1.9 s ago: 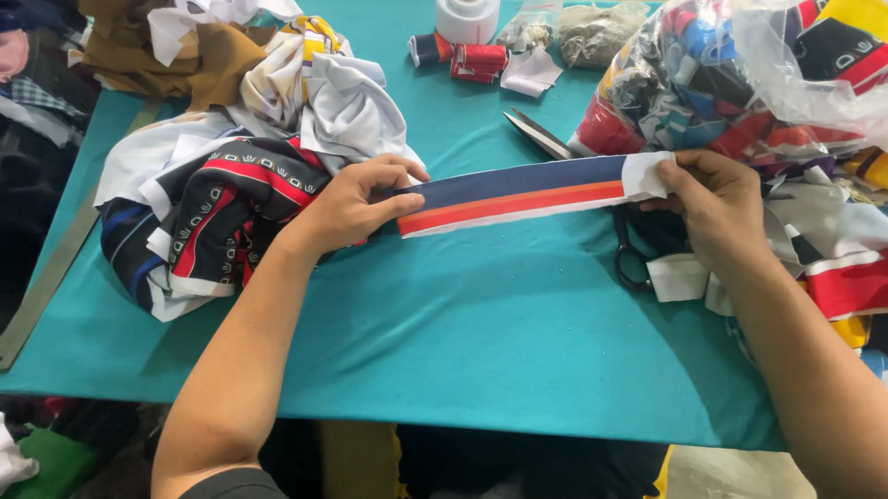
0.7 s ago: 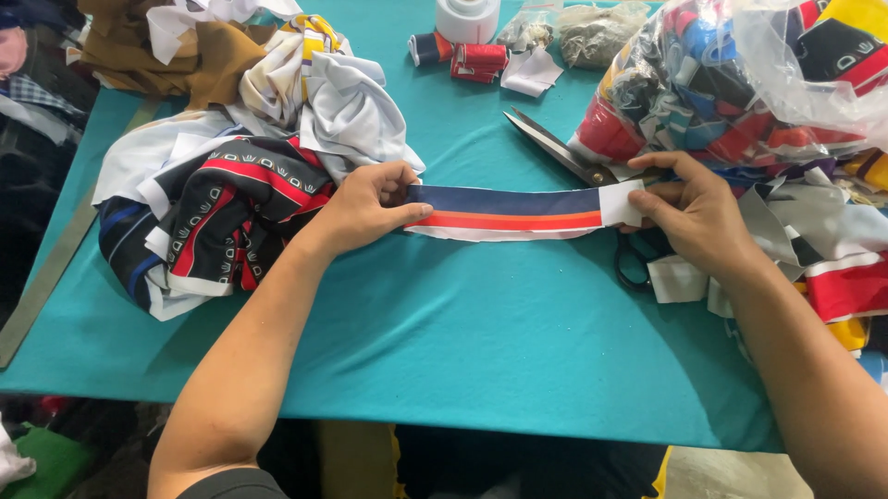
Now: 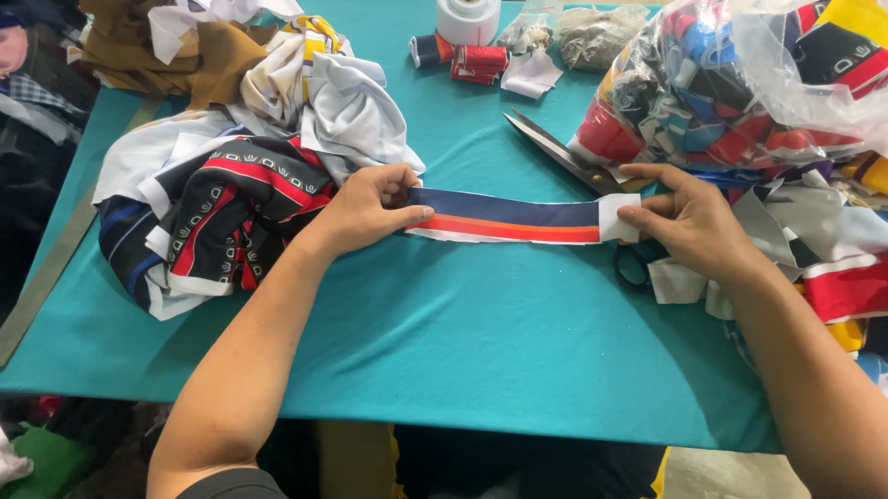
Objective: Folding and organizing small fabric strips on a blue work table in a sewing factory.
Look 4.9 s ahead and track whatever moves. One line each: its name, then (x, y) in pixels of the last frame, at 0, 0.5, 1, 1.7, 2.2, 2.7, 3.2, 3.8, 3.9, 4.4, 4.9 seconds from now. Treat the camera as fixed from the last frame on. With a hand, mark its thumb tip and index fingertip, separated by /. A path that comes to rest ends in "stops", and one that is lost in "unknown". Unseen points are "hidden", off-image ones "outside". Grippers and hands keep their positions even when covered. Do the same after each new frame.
navy, orange and red striped fabric strip: (522, 220) (523, 210) (521, 218) (523, 212) (531, 223) (534, 223) (535, 226) (510, 235) (517, 231) (534, 237) (537, 237)
left hand: (432, 216)/(409, 204) (432, 207)/(409, 200) (433, 214)/(431, 191) (431, 218)/(425, 211) (437, 237)/(425, 235) (435, 250)/(436, 232) (437, 254)/(419, 254) (429, 254)/(414, 261) (424, 256)/(413, 260) stops
right hand: (625, 211)/(620, 172) (639, 192)/(641, 192) (626, 210)/(620, 212) (641, 192)/(630, 195) (648, 187)/(642, 194) (654, 184)/(649, 189) (649, 184)/(644, 188) (586, 188)/(582, 189) (609, 181)/(601, 176) (645, 197)/(646, 206) (650, 198)/(645, 206)

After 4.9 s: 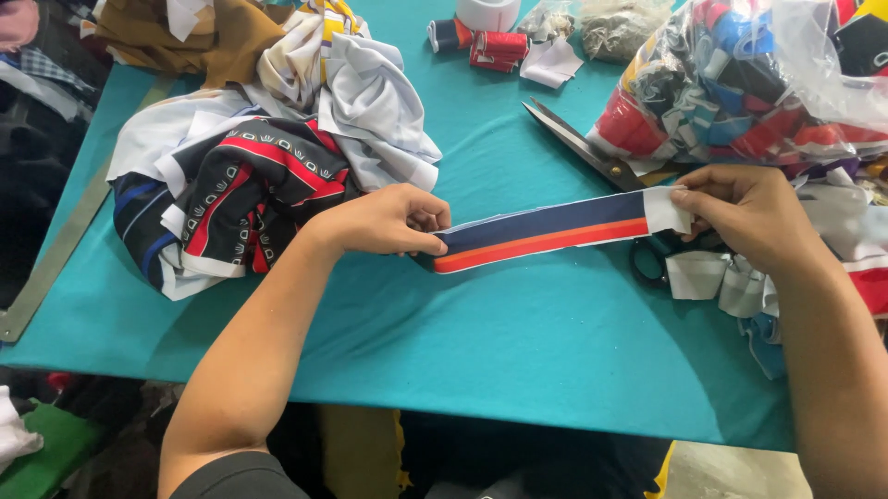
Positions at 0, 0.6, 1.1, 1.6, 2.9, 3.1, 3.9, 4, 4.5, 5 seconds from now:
navy, orange and red striped fabric strip: (558, 229) (556, 230) (488, 239) (452, 247) (519, 228) (540, 240) (535, 221) (534, 221) (519, 214) (516, 214)
left hand: (444, 249)/(433, 246) (445, 242)/(443, 240) (444, 231)/(446, 234) (454, 220)/(448, 239) (483, 208)/(479, 223) (521, 247)/(526, 259) (487, 209)/(502, 204) (494, 216)/(503, 205) (479, 210)/(481, 202) (479, 186)/(477, 187)
right hand: (674, 192)/(668, 200) (664, 191)/(659, 195) (507, 220)/(503, 217) (458, 241)/(443, 240) (553, 228)/(564, 169) (544, 252)/(544, 201) (579, 220)/(565, 211) (579, 221)/(566, 212) (573, 221)/(562, 215) (559, 242)/(559, 232)

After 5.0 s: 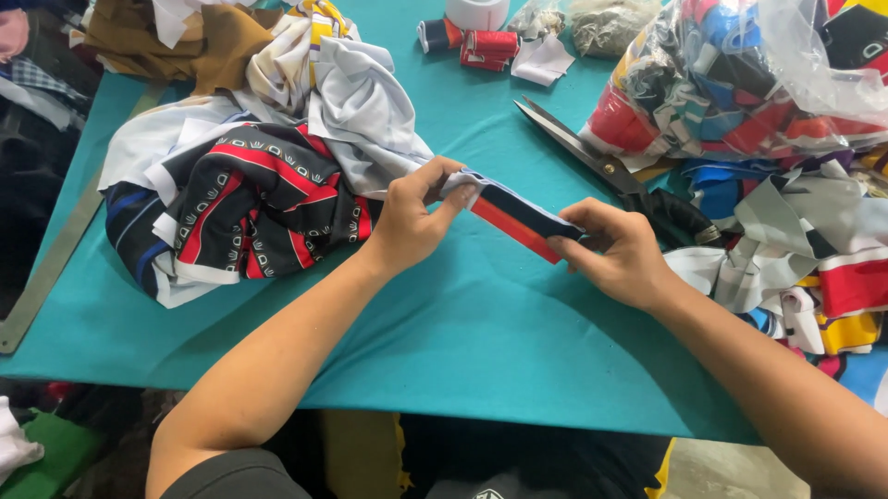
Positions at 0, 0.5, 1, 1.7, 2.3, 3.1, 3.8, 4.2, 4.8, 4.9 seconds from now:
navy, orange and red striped fabric strip: (511, 215) (522, 212) (525, 213) (499, 229) (505, 243) (524, 255) (536, 258) (535, 266) (528, 262) (526, 262)
left hand: (473, 188)/(471, 189) (474, 209)/(476, 204) (474, 210)/(475, 199) (485, 226)/(491, 226) (498, 253)/(501, 245) (511, 250)/(516, 245) (521, 267)/(529, 226) (521, 265)/(529, 241) (519, 261)/(515, 251) (517, 255)/(510, 249)
right hand: (554, 242)/(554, 232) (567, 219)/(567, 212) (571, 219)/(573, 208) (514, 223)/(508, 186) (543, 253)/(498, 211) (536, 256)/(526, 246) (541, 258)/(537, 250) (537, 260)/(532, 248) (527, 260)/(521, 254) (532, 263)/(522, 251)

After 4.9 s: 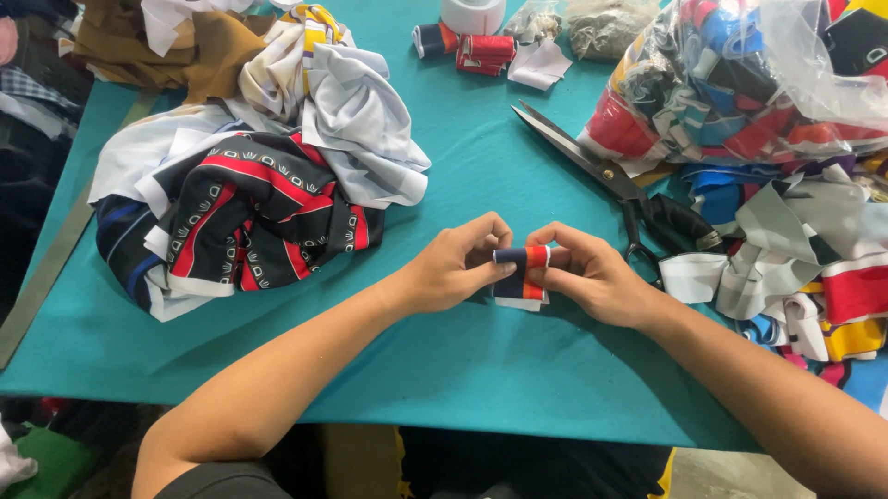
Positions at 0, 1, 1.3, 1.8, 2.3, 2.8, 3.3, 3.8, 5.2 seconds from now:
navy, orange and red striped fabric strip: (522, 272) (521, 271) (522, 264) (524, 264) (520, 264) (517, 266) (515, 265) (516, 266) (589, 196)
left hand: (512, 264)/(506, 259) (503, 274)/(501, 264) (509, 273)/(505, 255) (510, 275)/(507, 257) (506, 270)/(505, 258) (507, 272)/(505, 258) (512, 277)/(505, 260) (511, 281)/(512, 252) (598, 207)/(596, 187)
right hand: (528, 272)/(517, 260) (535, 273)/(512, 253) (526, 278)/(518, 253) (525, 276)/(518, 260) (529, 273)/(519, 259) (535, 269)/(516, 263) (533, 269)/(510, 264) (524, 279)/(514, 259) (585, 225)/(587, 210)

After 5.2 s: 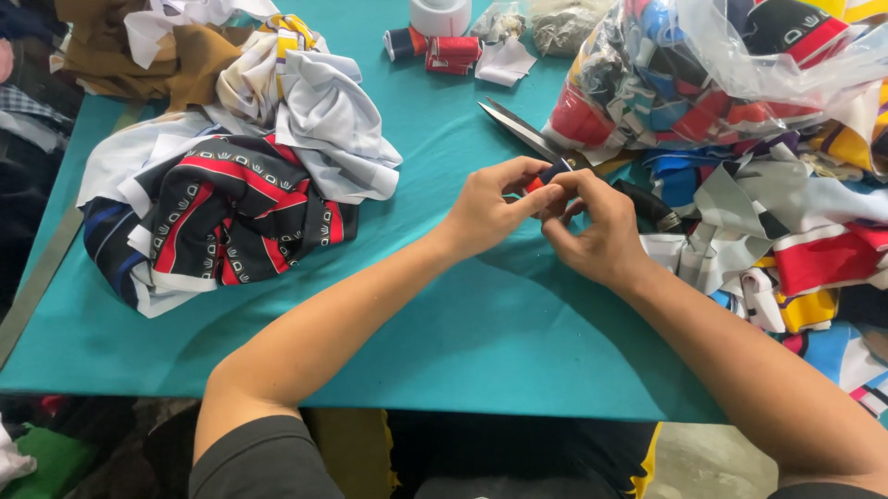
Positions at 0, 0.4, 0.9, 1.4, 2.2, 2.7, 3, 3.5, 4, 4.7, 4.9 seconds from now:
navy, orange and red striped fabric strip: (548, 176) (542, 180) (564, 205) hidden hidden hidden hidden hidden hidden hidden hidden
left hand: (556, 186)/(556, 168) (543, 194)/(548, 173) (557, 224)/(563, 197) (553, 245)/(563, 229) (492, 147)/(492, 119) (458, 131)/(443, 98) (487, 203)/(485, 180) (476, 307)/(490, 261) (296, 148)/(246, 106) (158, 195)/(62, 173) (146, 178)/(134, 174)
right hand: (546, 204)/(545, 190) (551, 194)/(573, 171) (574, 213)/(574, 189) (857, 62)/(866, 20) (566, 222)/(551, 178) (551, 239)/(543, 203) (551, 240)/(542, 205) (534, 302)/(516, 237) (547, 292)/(522, 249) (333, 142)/(344, 41) (283, 142)/(289, 56)

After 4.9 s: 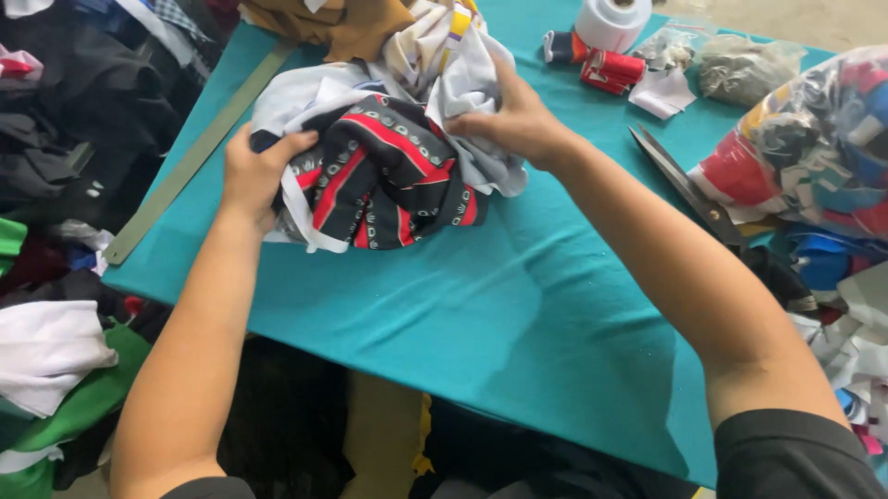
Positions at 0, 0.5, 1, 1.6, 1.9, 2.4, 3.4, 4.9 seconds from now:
bundle of black, red and white fabric pieces: (380, 143) (407, 149) (410, 139) stops
left hand: (312, 131)/(293, 122) (388, 119)/(358, 76) (292, 41)/(247, 13) (293, 55)/(259, 26) (294, 56)/(260, 37) (346, 33)/outside (565, 265)/(578, 230) (517, 132)/(549, 113)
right hand: (448, 128)/(473, 43) (443, 120)/(491, 129) (488, 1)/outside outside outside (546, 140)/(540, 109) (663, 362)/(662, 306) (659, 363)/(665, 310)

